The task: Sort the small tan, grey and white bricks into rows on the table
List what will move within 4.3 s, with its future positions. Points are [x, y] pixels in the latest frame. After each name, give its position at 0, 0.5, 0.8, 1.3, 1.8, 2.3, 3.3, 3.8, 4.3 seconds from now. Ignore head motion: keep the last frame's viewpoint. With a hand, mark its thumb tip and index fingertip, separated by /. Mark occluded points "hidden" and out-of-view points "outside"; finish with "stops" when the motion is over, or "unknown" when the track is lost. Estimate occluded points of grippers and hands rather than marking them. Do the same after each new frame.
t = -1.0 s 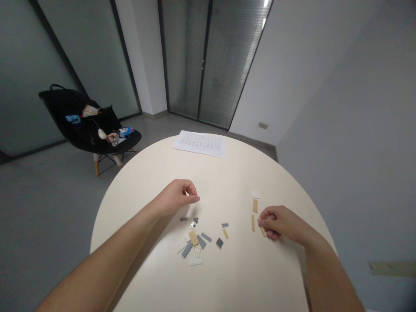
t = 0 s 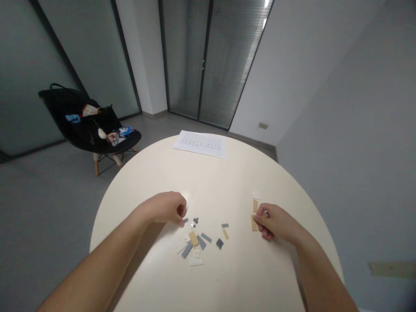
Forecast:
small grey brick: [225, 225] [225, 225] [225, 225] [234, 215] [252, 199] [238, 193] stops
small grey brick: [185, 220] [187, 219] [187, 217] [192, 205] [193, 204] [195, 204] [197, 202] [209, 205] [215, 209]
left hand: [182, 224]/[181, 220] [185, 223]/[185, 221] [186, 217]/[186, 220] [190, 206]/[190, 209] [193, 205]/[190, 205] [196, 207]/[196, 204] [199, 207]/[199, 204] [210, 209]/[209, 204] [217, 212]/[213, 212]
right hand: [250, 214]/[259, 220] [229, 222]/[224, 224] [226, 225]/[223, 230] [232, 215]/[232, 216] [252, 196]/[253, 195] [239, 196]/[238, 191] [244, 192]/[242, 191] [229, 202]/[226, 201] [217, 210]/[215, 212]

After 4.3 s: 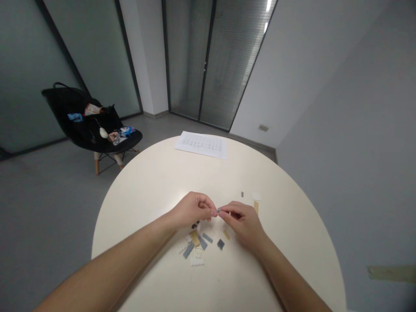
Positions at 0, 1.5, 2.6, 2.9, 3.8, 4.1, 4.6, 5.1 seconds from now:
small grey brick: [218, 211] [244, 195] stops
dark grey corner brick: [197, 221] [197, 221] [202, 216] [216, 216] [216, 217] [237, 201] stops
left hand: [220, 214]/[215, 214] [207, 198]/[205, 199] [205, 222]/[203, 221] [214, 219]/[206, 209] [212, 219]/[205, 209] [208, 213]/[206, 210] [194, 222]/[199, 220] [192, 229]/[198, 232]
right hand: [219, 211]/[217, 214] [246, 197]/[246, 198] [224, 216]/[221, 216] [220, 217]/[216, 213] [219, 220]/[213, 219] [239, 205]/[236, 203] [243, 204]/[241, 203] [247, 200]/[245, 200]

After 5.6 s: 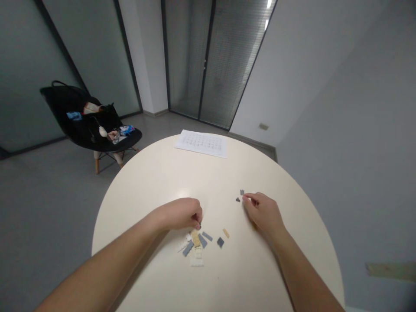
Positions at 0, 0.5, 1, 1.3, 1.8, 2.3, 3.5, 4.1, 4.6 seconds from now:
dark grey corner brick: [200, 227] [212, 209] [216, 211] [225, 205] [244, 201] stops
wide tan plate: [196, 238] [196, 238] [196, 238] [196, 238] [196, 238] [196, 238] [197, 236] [215, 212] [220, 213]
left hand: [197, 228]/[197, 228] [212, 210]/[210, 211] [214, 211]/[213, 213] [213, 206]/[215, 209] [207, 200]/[209, 202] [207, 199]/[208, 202] [190, 239]/[194, 232] [214, 217]/[206, 209] [218, 217]/[218, 213]
right hand: [246, 198]/[243, 198] [220, 213]/[217, 211] [218, 214]/[215, 214] [230, 208]/[227, 206] [248, 202]/[246, 203] [246, 202]/[243, 202] [248, 199]/[246, 201] [224, 216]/[220, 208] [221, 217]/[221, 215]

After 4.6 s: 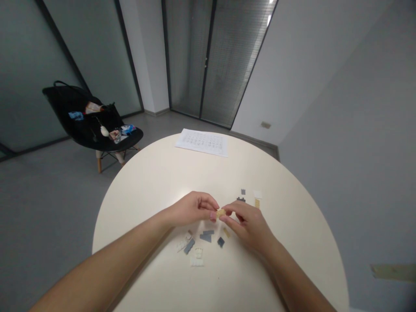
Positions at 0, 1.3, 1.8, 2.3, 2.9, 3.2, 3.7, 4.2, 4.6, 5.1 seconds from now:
wide tan plate: [220, 213] [239, 200] [237, 206] [238, 206] [239, 206] [239, 205] [237, 205] stops
grey wedge plate: [205, 237] [205, 237] [205, 237] [205, 237] [205, 237] [205, 237] [206, 236] [207, 234] [205, 230] [209, 229]
left hand: [219, 217]/[218, 212] [218, 204]/[212, 203] [211, 202]/[209, 204] [211, 210]/[209, 211] [204, 216]/[204, 218] [205, 224]/[205, 225] [202, 241]/[213, 241] [202, 237]/[216, 240] [202, 235]/[211, 238] [203, 235]/[210, 237]
right hand: [222, 217]/[221, 215] [240, 203]/[242, 203] [240, 207]/[239, 210] [240, 208]/[239, 211] [240, 208]/[241, 212] [238, 208]/[241, 212] [238, 207]/[238, 211] [236, 206]/[233, 209] [256, 194]/[254, 194] [268, 191]/[267, 192]

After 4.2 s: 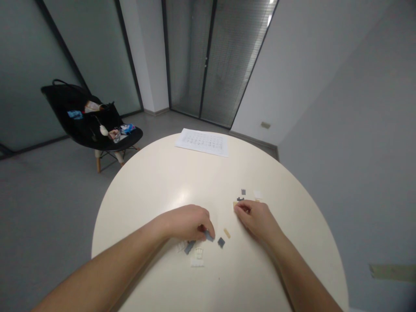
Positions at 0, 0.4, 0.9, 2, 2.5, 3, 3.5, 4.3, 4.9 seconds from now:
grey wedge plate: [209, 236] [206, 232] [208, 230] [219, 211] [223, 216] [221, 223] [244, 207] [235, 223] [234, 227]
left hand: [203, 237]/[216, 241] [203, 236]/[212, 239] [204, 235]/[211, 238] [223, 211]/[219, 211] [225, 214]/[211, 209] [226, 217]/[215, 213] [217, 212]/[214, 212] [206, 222]/[206, 222] [192, 245]/[201, 238]
right hand: [236, 206]/[234, 209] [256, 194]/[255, 195] [268, 191]/[268, 192] [224, 217]/[221, 210] [226, 218]/[221, 216] [228, 224]/[228, 226] [247, 208]/[247, 205] [239, 219]/[235, 222] [238, 221]/[230, 227]

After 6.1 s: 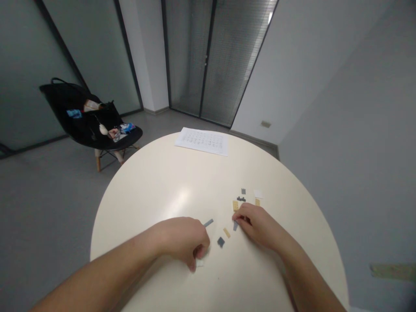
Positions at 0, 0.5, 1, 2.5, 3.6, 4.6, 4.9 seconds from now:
white rectangular plate: [198, 263] hidden hidden [218, 211] [234, 208] [243, 226] [242, 227]
left hand: [191, 271]/[194, 260] [199, 236]/[200, 239] [199, 234]/[200, 238] [219, 213]/[214, 213] [220, 209]/[212, 208] [216, 207]/[209, 206] [216, 206]/[208, 206]
right hand: [240, 218]/[234, 223] [241, 210]/[236, 210] [242, 208]/[237, 205] [235, 211]/[232, 206] [235, 214]/[234, 202] [247, 230]/[245, 225] [247, 232]/[245, 225]

